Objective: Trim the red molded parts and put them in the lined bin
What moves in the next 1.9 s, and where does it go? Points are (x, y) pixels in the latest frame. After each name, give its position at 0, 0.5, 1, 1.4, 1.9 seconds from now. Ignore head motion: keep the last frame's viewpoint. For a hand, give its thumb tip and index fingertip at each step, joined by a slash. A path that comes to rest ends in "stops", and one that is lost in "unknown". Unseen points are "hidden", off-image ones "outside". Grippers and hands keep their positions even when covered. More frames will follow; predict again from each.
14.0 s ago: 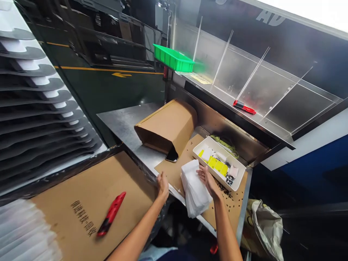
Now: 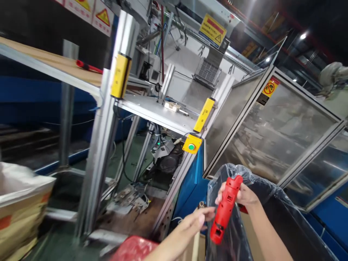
red molded plastic part: (226, 209) (80, 174) (27, 127) (157, 87) (169, 106)
left hand: (205, 217)/(214, 214) (54, 182)/(94, 185) outside/(7, 130) outside/(14, 106) (51, 65)/(58, 72)
right hand: (239, 197)/(220, 194) (123, 171)/(132, 165) outside/(33, 140) (153, 91)/(162, 96) (168, 105)/(173, 108)

